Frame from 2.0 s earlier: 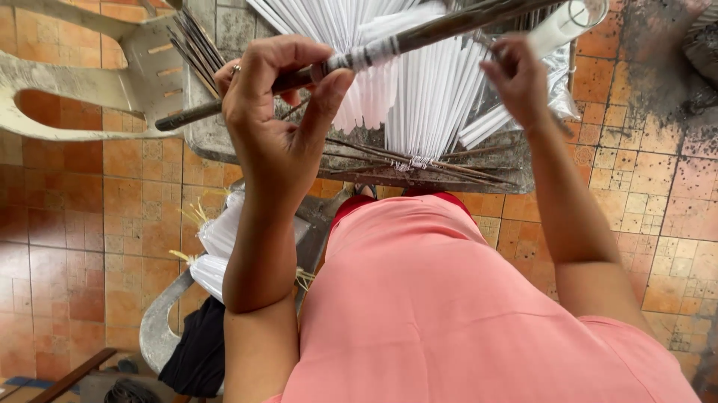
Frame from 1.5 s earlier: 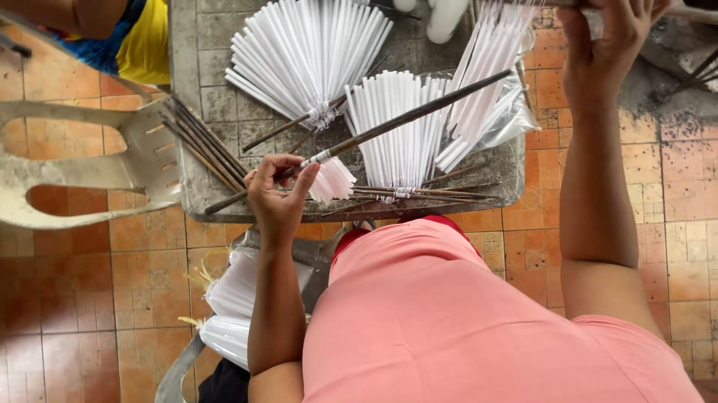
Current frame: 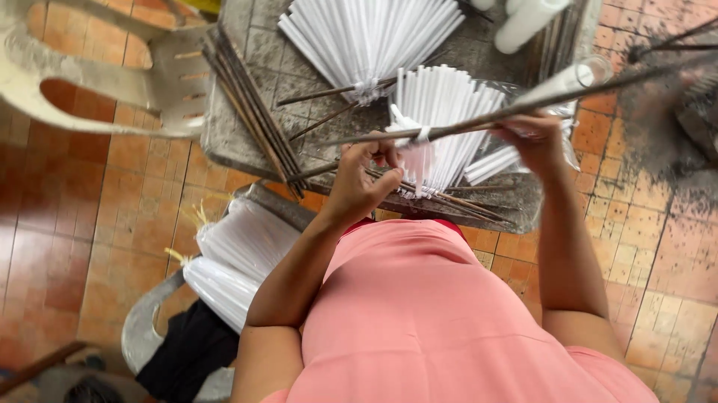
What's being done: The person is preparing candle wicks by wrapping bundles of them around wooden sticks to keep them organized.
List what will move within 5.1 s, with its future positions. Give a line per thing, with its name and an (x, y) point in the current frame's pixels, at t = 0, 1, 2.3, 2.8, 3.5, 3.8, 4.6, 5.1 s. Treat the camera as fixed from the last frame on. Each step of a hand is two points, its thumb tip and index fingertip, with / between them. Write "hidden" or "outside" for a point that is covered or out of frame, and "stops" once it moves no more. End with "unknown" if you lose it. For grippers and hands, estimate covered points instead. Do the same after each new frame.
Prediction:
dark wooden stick with white wicks: (471, 125) (256, 168) (537, 103) (524, 88) (455, 134) (414, 129) (379, 130) (403, 117)
dark wooden stick with white wicks: (449, 131) (264, 118) hidden hidden hidden hidden hidden hidden
pale wooden stick with a few wicks: hidden hidden (593, 125) (623, 102) (658, 86) outside (681, 68) (608, 53)
left hand: (396, 173)/(392, 168) (184, 248)/(181, 251) (493, 121)/(499, 121) (489, 117)/(495, 113) (426, 147)/(412, 139) (391, 145)/(376, 141) (362, 142)/(345, 139) (373, 145)/(357, 142)
right hand: (486, 132)/(487, 121) (280, 142)/(268, 134) (588, 141)/(595, 125) (584, 132)/(587, 131) (624, 124)/(624, 116) (664, 76)/(672, 68) (596, 83)/(595, 68) (546, 97)/(550, 87)

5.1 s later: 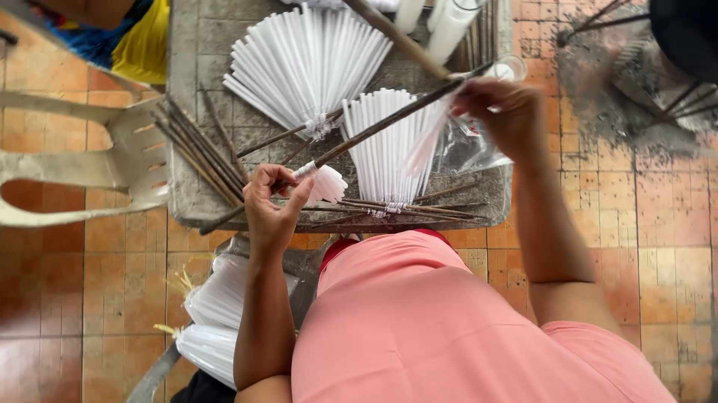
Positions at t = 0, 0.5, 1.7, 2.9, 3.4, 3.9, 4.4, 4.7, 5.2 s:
dark wooden stick with white wicks: (342, 148) (414, 151) (316, 120) (321, 117) stops
pale wooden stick with a few wicks: (449, 76) (434, 163) (402, 182) hidden hidden hidden hidden hidden hidden
brown wooden stick with white wicks: hidden hidden hidden hidden (369, 206) (388, 207) (404, 199) (409, 193) (425, 198)
left hand: (312, 182)/(297, 183) (361, 183)/(358, 178) (301, 128)/(301, 121) (244, 193)/(219, 186) (245, 187)/(215, 184) (371, 215)/(366, 199) (383, 201)/(371, 196) (388, 198)/(375, 194) (395, 204)/(396, 199)
right hand: (454, 106)/(454, 98) (462, 170)/(457, 158) (405, 194)/(403, 183) (335, 216)/(326, 210) (396, 219)/(395, 196) (426, 213)/(425, 204) (433, 208)/(435, 197) (423, 212)/(432, 207) (426, 215)/(429, 210)

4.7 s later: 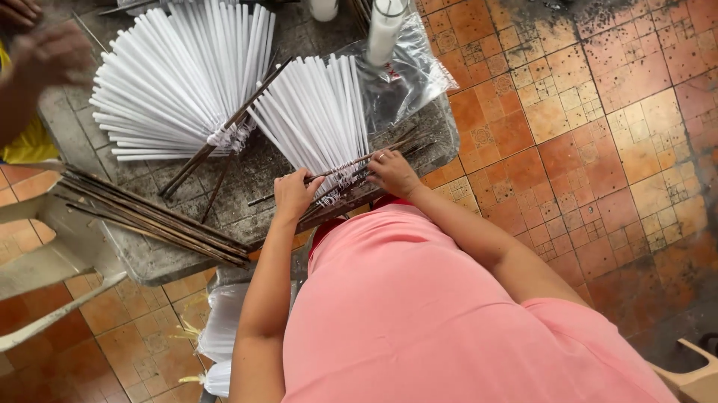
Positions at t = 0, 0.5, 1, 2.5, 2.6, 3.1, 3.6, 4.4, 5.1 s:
brown wooden stick with white wicks: (342, 168) (361, 165) (333, 133) (139, 190) (168, 200) (215, 172) (194, 167) (204, 170) (147, 275)
dark wooden stick with white wicks: hidden hidden (374, 171) (349, 134) (335, 105) outside (313, 27) (295, 51) (266, 110)
left hand: (323, 181)/(310, 183) (332, 185)/(332, 179) (316, 154)/(310, 144) (126, 223)/(128, 213) (112, 252)/(116, 232) (179, 234)/(178, 223) (162, 215)/(159, 217) (181, 207)/(173, 211) (165, 336)/(149, 345)
right hand: (367, 179)/(373, 170) (375, 178)/(375, 172) (369, 177)/(370, 169) (347, 140)/(348, 139) (336, 106)/(336, 107) outside outside (326, 37)/(312, 24) (306, 121)/(299, 113)

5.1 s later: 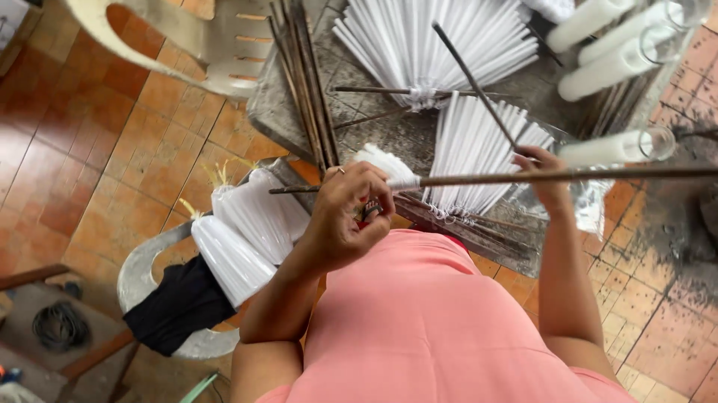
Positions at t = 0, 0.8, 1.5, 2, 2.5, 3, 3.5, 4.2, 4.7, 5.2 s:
brown wooden stick with white wicks: (471, 179) (336, 160) (417, 155) (481, 173) (495, 187) (497, 190) (520, 199) (531, 201) (561, 177) (651, 186)
dark wooden stick with white wicks: (499, 123) (313, 93) hidden hidden hidden hidden hidden hidden hidden hidden
dark wooden stick with white wicks: hidden hidden hidden (466, 226) (466, 226) (466, 226) (466, 226) (466, 226) (473, 224) (571, 153)
left hand: (389, 213)/(386, 210) (262, 211)/(266, 215) (360, 185)/(362, 184) (434, 188)/(441, 187) (445, 199)/(454, 199) (447, 202)/(458, 201) (462, 208)/(471, 209) (473, 208)/(482, 208) (493, 183)/(510, 184) (586, 191)/(587, 164)
right hand: (516, 159)/(516, 149) (325, 121)/(325, 106) (458, 205)/(470, 196) (472, 235)/(480, 228) (474, 238)/(480, 230) (474, 238)/(480, 233) (474, 238)/(480, 232) (475, 238)/(480, 233) (486, 234)/(495, 231) (576, 160)/(575, 154)

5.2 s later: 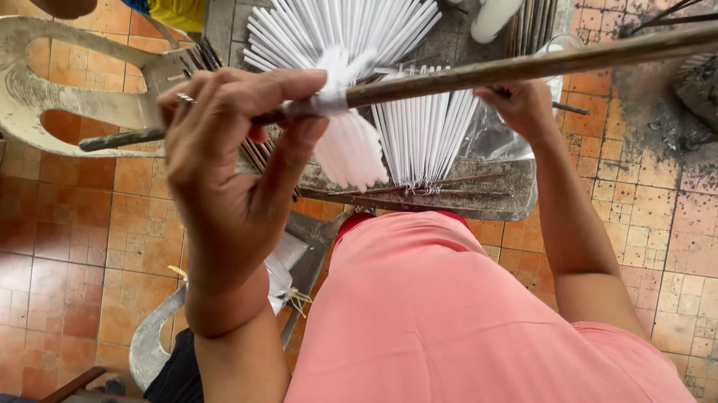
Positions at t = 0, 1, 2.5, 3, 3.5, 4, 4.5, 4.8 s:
brown wooden stick with white wicks: (381, 92) (371, 97) (437, 85) (357, 118) (245, 168) (264, 170) (340, 92) (369, 54)
dark wooden stick with white wicks: (477, 87) (636, 11) (432, 108) (464, 136) (243, 95) hidden hidden hidden
gray wooden stick with white wicks: hidden hidden hidden hidden hidden hidden (410, 186) (434, 186)
left hand: (321, 119)/(317, 94) (322, 123)/(310, 126) (389, 135)/(382, 117) (313, 173)/(311, 165) (202, 230)/(195, 232) (207, 221)/(203, 225) (305, 157)/(315, 149) (347, 131)/(361, 116)
right hand: (483, 92)/(480, 87) (656, 18)/(661, 17) (446, 118)/(441, 108) (489, 163)/(488, 156) (282, 136)/(266, 126) (284, 151)/(271, 140) (433, 190)/(444, 178) (432, 190)/(444, 185)

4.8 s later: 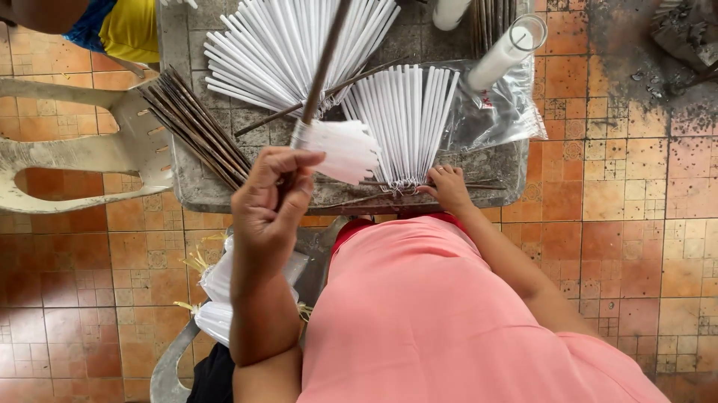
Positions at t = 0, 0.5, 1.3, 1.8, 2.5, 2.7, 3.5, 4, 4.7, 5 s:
brown wooden stick with white wicks: (314, 101) (112, 159) (311, 110) (345, 102) (352, 103) (309, 104) (347, 108) (346, 104) (359, 108) (364, 140)
gray wooden stick with white wicks: (421, 185) (430, 61) (386, 100) (395, 141) (388, 147) (406, 136) (405, 129) (403, 128) (455, 112) hidden
left hand: (307, 182)/(318, 164) (177, 205)/(155, 173) (371, 164)/(335, 117) (383, 169)/(367, 141) (388, 184)/(365, 175) (346, 161)/(342, 155) (339, 165)/(360, 153) (341, 166)/(359, 144) (314, 175)/(308, 153) (306, 184)/(302, 185)
right hand: (419, 189)/(431, 182) (443, 83)/(438, 66) (424, 120)/(401, 92) (426, 154)/(418, 143) (396, 159)/(403, 142) (413, 147)/(419, 142) (422, 134)/(424, 131) (419, 134)/(420, 129) (515, 35)/(510, 34) unknown

